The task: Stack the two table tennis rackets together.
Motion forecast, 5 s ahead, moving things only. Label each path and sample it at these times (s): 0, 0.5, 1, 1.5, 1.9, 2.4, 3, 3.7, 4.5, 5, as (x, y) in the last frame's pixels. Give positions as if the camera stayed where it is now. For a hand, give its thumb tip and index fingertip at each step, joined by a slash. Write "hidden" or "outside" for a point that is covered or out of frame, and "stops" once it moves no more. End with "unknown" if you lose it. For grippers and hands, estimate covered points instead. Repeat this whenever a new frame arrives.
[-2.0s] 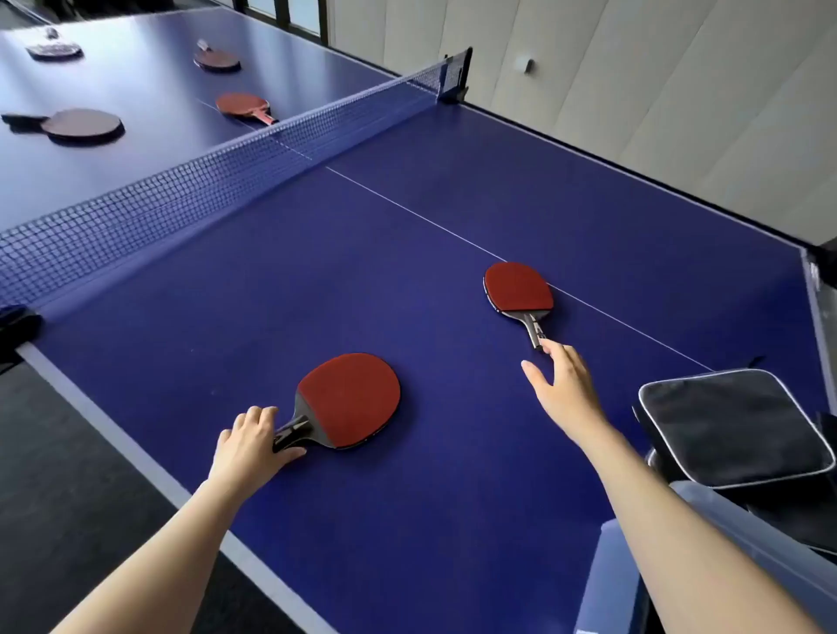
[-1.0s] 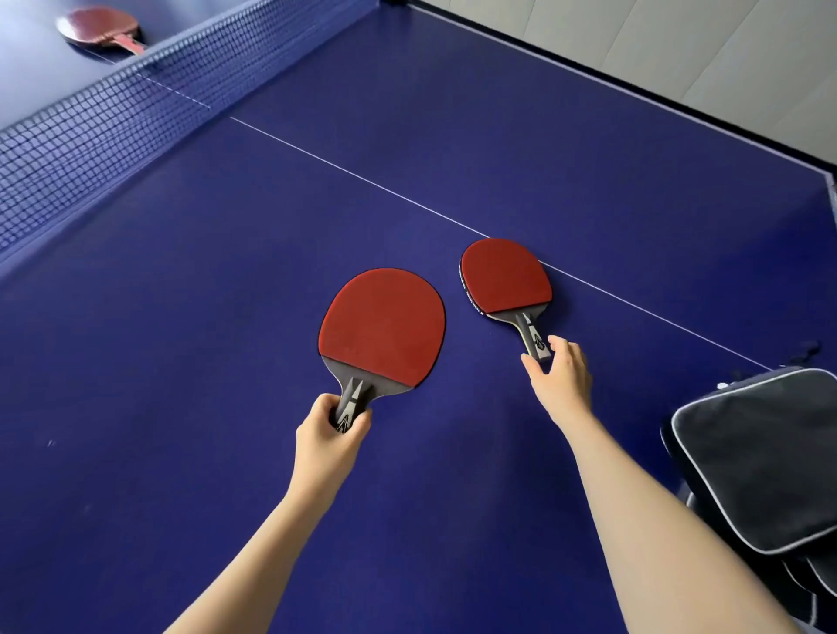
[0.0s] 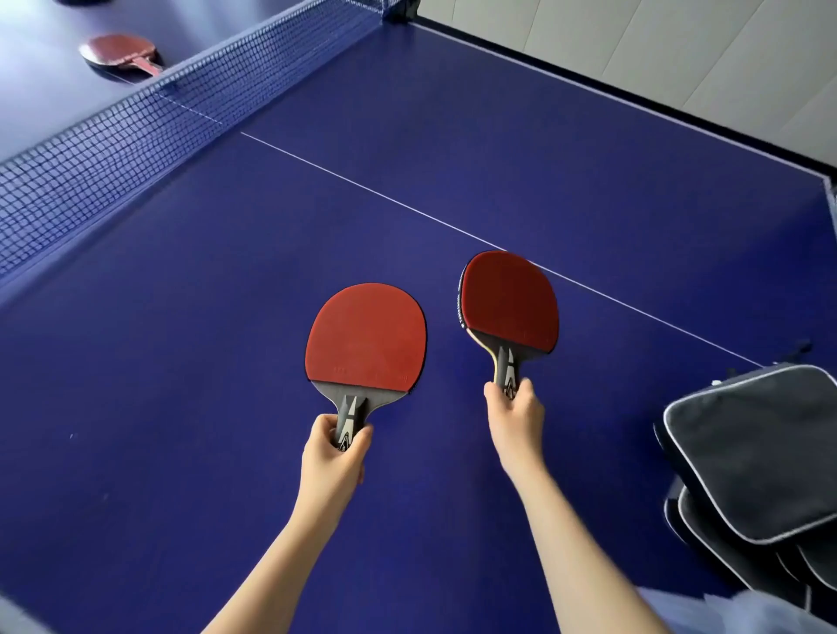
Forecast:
red table tennis racket with black handle: (364, 349) (422, 471) (418, 486) (447, 483) (445, 481) (405, 487) (85, 476) outside (34, 371) (26, 369)
red table tennis racket with black handle: (509, 312) (517, 477) (470, 479) (455, 481) (451, 477) (409, 486) (68, 472) outside (32, 363) (28, 361)
left hand: (366, 430)/(351, 436) (431, 573)/(413, 581) (424, 554)/(430, 596) (439, 552)/(428, 590) (442, 559)/(432, 554) (404, 598)/(391, 572) outside/(6, 585) outside outside outside
right hand: (490, 386)/(499, 401) (479, 585)/(496, 605) (436, 571)/(454, 595) (403, 602)/(437, 607) (500, 512)/(518, 491) (448, 509)/(478, 477) (92, 490)/(156, 440) outside/(37, 383) (17, 381)/(76, 364) outside/(66, 395)

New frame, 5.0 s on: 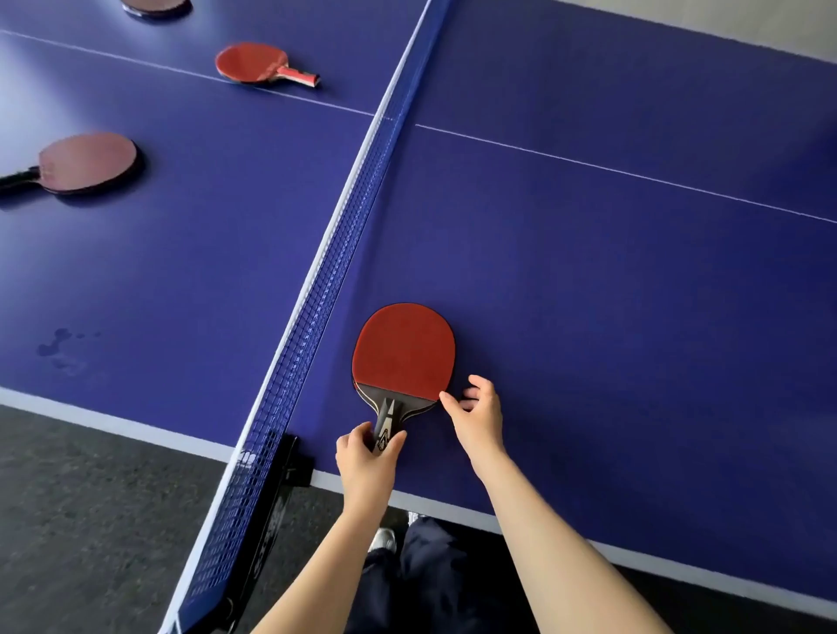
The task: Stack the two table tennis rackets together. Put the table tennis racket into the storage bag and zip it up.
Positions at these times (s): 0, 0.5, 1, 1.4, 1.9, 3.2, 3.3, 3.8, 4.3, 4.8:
left hand: (402, 431)/(372, 424) (478, 429)/(450, 374) (750, 531)/(729, 458) outside outside outside outside outside outside outside
right hand: (442, 392)/(468, 375) (550, 439)/(584, 407) (828, 592)/outside outside outside outside outside outside outside outside

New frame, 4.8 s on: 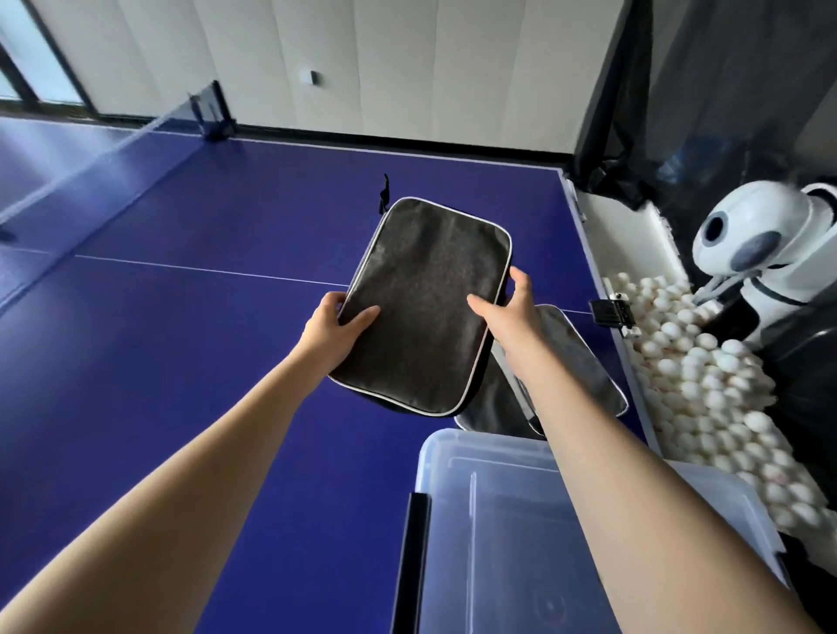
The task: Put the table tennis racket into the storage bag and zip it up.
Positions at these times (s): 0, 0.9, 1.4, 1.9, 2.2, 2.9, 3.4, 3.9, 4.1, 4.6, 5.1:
gray zippered racket bag with white piping: (422, 306) outside outside outside outside outside outside outside outside outside outside
left hand: (375, 302)/(355, 299) outside outside outside outside outside outside outside outside outside outside
right hand: (469, 293)/(507, 268) outside outside outside outside outside (6, 366)/outside (28, 478)/(3, 479) (9, 505)/outside outside outside

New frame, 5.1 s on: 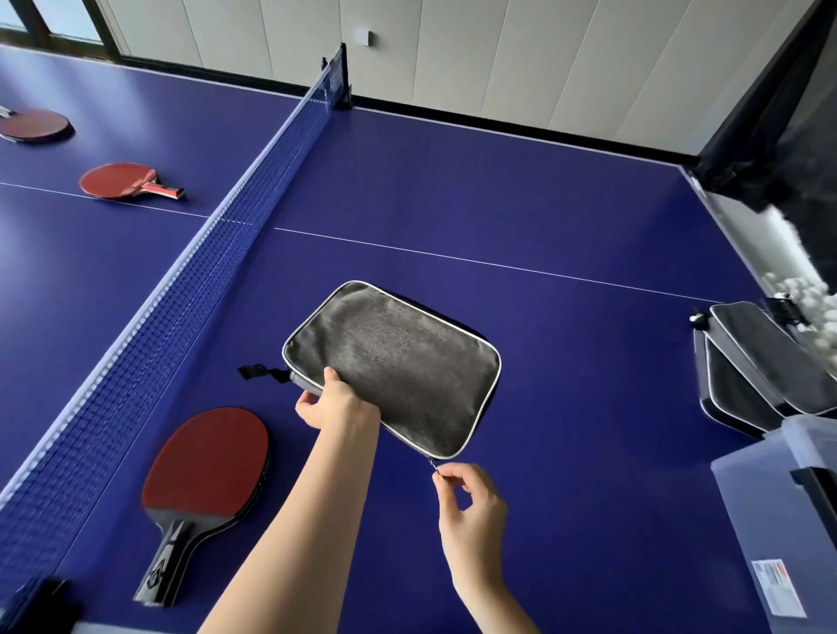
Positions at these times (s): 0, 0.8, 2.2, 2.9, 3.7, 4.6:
red table tennis racket with black handle: (203, 482) (203, 482) (203, 482) (203, 482) (203, 482) (228, 464)
red table tennis racket with black handle: (200, 473) (200, 473) (200, 473) (200, 473) (200, 473) (231, 455)
gray zippered racket bag with white piping: (394, 367) (477, 450) (445, 479) stops
left hand: (333, 365)/(320, 381) (471, 441)/(440, 404) (333, 490)/(327, 464) (390, 538)/(375, 447) (198, 469)/(151, 441) (211, 469)/(190, 450)
right hand: (436, 476)/(434, 474) (506, 462)/(510, 454) (568, 507)/(564, 504) (494, 530)/(503, 471) (305, 492)/(330, 460) (257, 474)/(289, 455)

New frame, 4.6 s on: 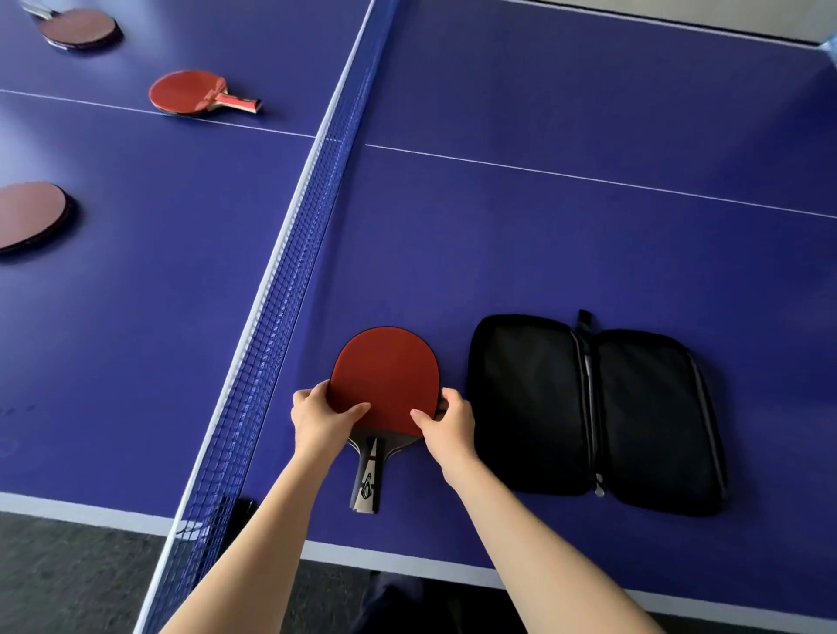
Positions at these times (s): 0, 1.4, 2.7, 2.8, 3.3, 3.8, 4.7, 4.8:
red table tennis racket with black handle: (383, 399) (658, 395) (715, 395) (715, 395) hidden hidden hidden hidden
red table tennis racket with black handle: (383, 391) (660, 388) (719, 389) (719, 389) hidden hidden hidden hidden
gray zippered racket bag with white piping: (592, 412) (592, 412) (650, 413) (685, 418) (698, 412) (661, 422) (683, 425) (691, 425)
left hand: (366, 403)/(337, 384) (637, 407)/(607, 390) (583, 451)/(595, 406) (635, 469)/(650, 415) (681, 436)/(632, 393) (635, 397)/(588, 391) (682, 408)/(647, 395) (679, 406)/(647, 392)
right hand: (413, 409)/(435, 391) (690, 406)/(698, 391) (694, 415)/(692, 410) (683, 399)/(678, 402) (740, 406)/(766, 417) (718, 419)/(724, 402) (726, 427)/(721, 400) (734, 422)/(739, 397)

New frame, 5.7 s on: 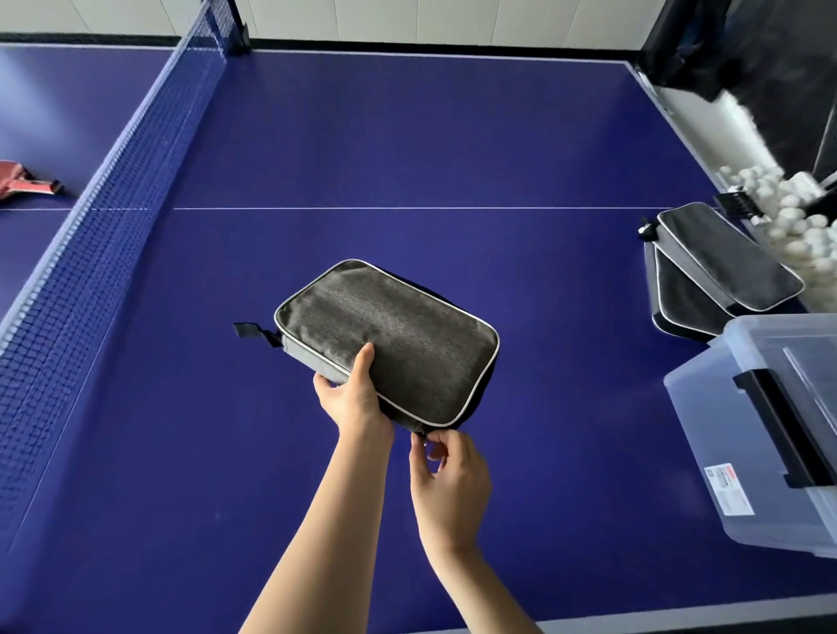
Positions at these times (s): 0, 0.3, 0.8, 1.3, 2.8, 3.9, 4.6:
gray zippered racket bag with white piping: (388, 342) (371, 344) (372, 357) (391, 378) (381, 490) (288, 480) (150, 495)
left hand: (371, 344)/(347, 355) (354, 346)/(335, 360) (341, 351)/(327, 352) (353, 369)/(342, 351) (391, 462)/(402, 414) (246, 475)/(246, 446) (112, 482)/(109, 457)
right hand: (413, 442)/(427, 443) (420, 447)/(422, 453) (494, 410)/(501, 411) (488, 386)/(497, 387) (436, 359)/(431, 357) (333, 455)/(354, 409) (186, 478)/(238, 433)

